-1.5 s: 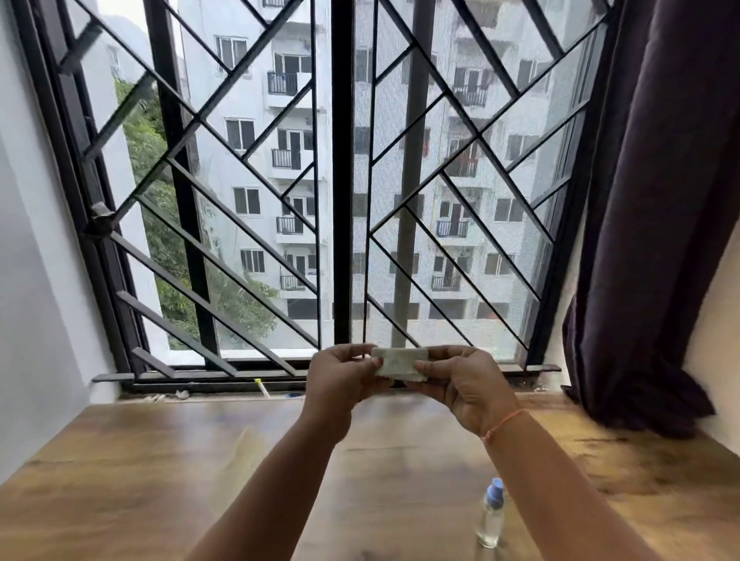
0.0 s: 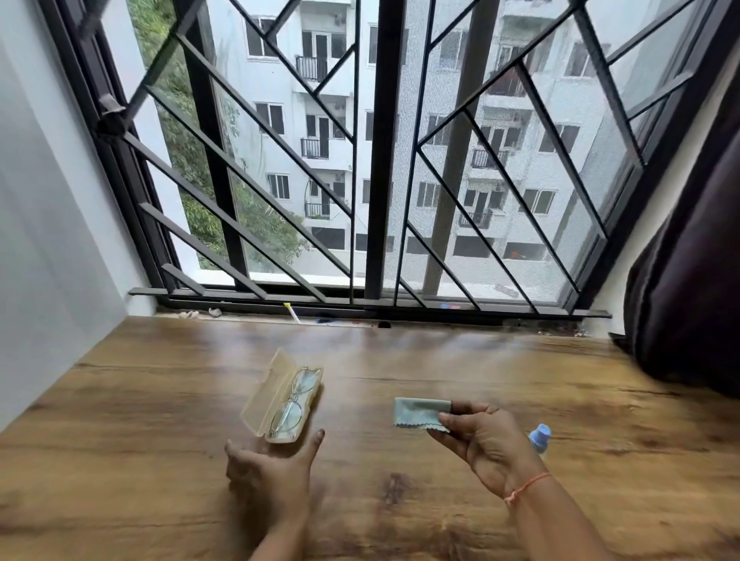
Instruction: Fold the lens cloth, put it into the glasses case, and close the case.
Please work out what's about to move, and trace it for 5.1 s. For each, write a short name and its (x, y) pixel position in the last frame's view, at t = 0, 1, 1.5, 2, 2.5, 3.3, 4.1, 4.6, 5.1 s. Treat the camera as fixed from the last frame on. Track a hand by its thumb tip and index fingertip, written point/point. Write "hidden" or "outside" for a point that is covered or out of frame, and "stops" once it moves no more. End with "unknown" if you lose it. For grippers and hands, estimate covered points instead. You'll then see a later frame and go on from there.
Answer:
pale green lens cloth: (422, 413) (428, 438) (406, 464) (398, 451) (402, 452) (400, 452) hidden hidden hidden
translucent glasses case: (284, 400) (344, 418) (403, 488) (404, 497) (399, 496) (396, 503) (404, 528) (404, 531) (404, 491)
left hand: (333, 441)/(245, 443) (346, 469)/(268, 405) (372, 498)/(323, 407) (366, 499)/(325, 410) (366, 500)/(326, 409) (369, 494)/(318, 404) (373, 495)/(310, 404) (371, 499)/(319, 405) (365, 487)/(355, 417)
right hand: (437, 426)/(436, 412) (446, 453)/(442, 440) (421, 476)/(421, 464) (414, 456)/(421, 451) (414, 449)/(425, 456) (412, 439)/(406, 431) (410, 475)/(407, 469) (417, 479)/(409, 467) (441, 459)/(441, 458)

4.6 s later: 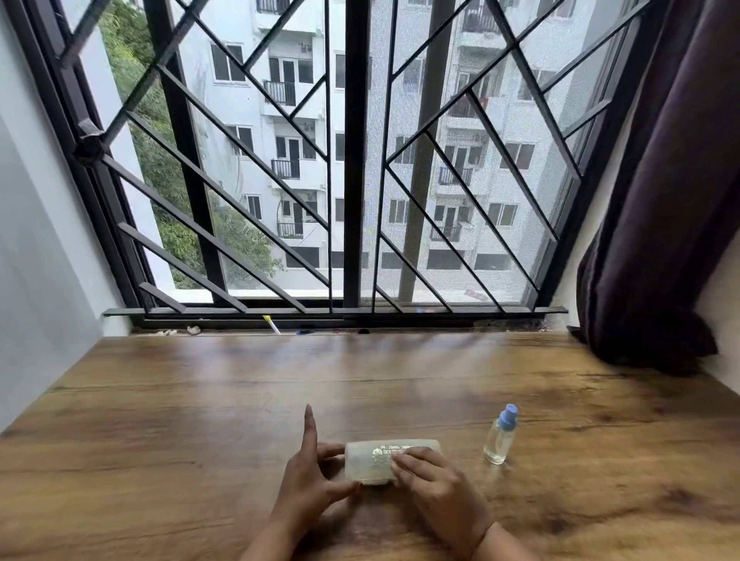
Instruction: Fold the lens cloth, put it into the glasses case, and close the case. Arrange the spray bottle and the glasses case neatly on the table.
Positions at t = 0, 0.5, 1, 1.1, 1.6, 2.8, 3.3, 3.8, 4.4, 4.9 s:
translucent glasses case: (391, 462) (389, 448) (392, 441) (391, 441) (391, 441) (334, 434) (255, 424) (241, 414) stops
left hand: (360, 490)/(306, 405) (354, 479)/(341, 415) (359, 439)/(352, 438) (359, 439)/(351, 439) (358, 437)/(350, 437) (308, 453)/(292, 450) (250, 446)/(226, 459) (249, 436)/(225, 455) (233, 432)/(209, 453) (410, 413)/(401, 398)
right hand: (402, 465)/(395, 455) (423, 447)/(423, 446) (422, 447)/(427, 444) (422, 446)/(429, 445) (424, 446)/(428, 444) (357, 421)/(365, 415) (267, 389)/(276, 380) (258, 376)/(260, 371) (285, 368)/(289, 361) (491, 368)/(490, 344)

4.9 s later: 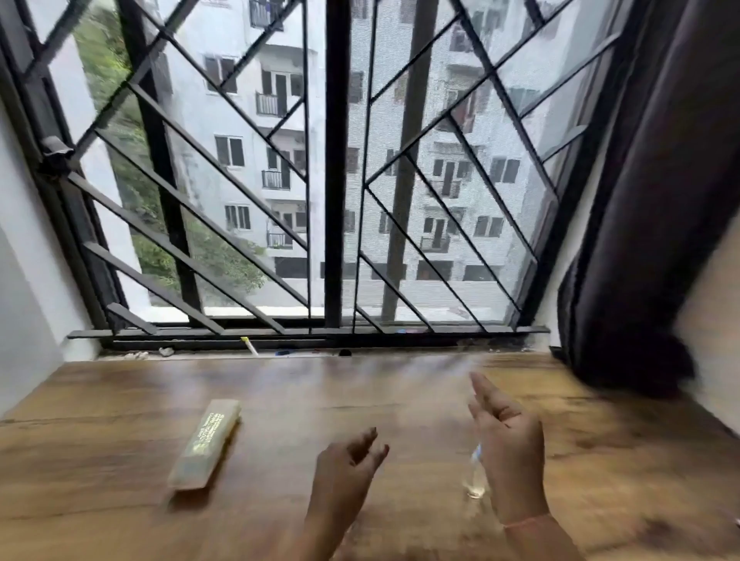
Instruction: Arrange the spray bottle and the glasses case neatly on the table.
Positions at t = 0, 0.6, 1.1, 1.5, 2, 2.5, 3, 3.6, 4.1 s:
small clear spray bottle with blue top: (476, 474) (484, 468) (469, 463) (397, 433) (285, 395) (249, 382) stops
left hand: (384, 449)/(376, 431) (491, 494)/(499, 482) (467, 489)/(478, 453) (396, 455)/(400, 422) (286, 404)/(291, 387) (262, 382)/(251, 375) (257, 391)/(239, 379) (260, 453)/(228, 430) (219, 488)/(207, 456)
right hand: (467, 402)/(467, 376) (489, 492)/(483, 460) (463, 483)/(463, 449) (384, 445)/(384, 424) (279, 405)/(276, 399) (243, 385)/(240, 396) (264, 408)/(271, 381) (357, 429)/(367, 400) (386, 461)/(396, 437)

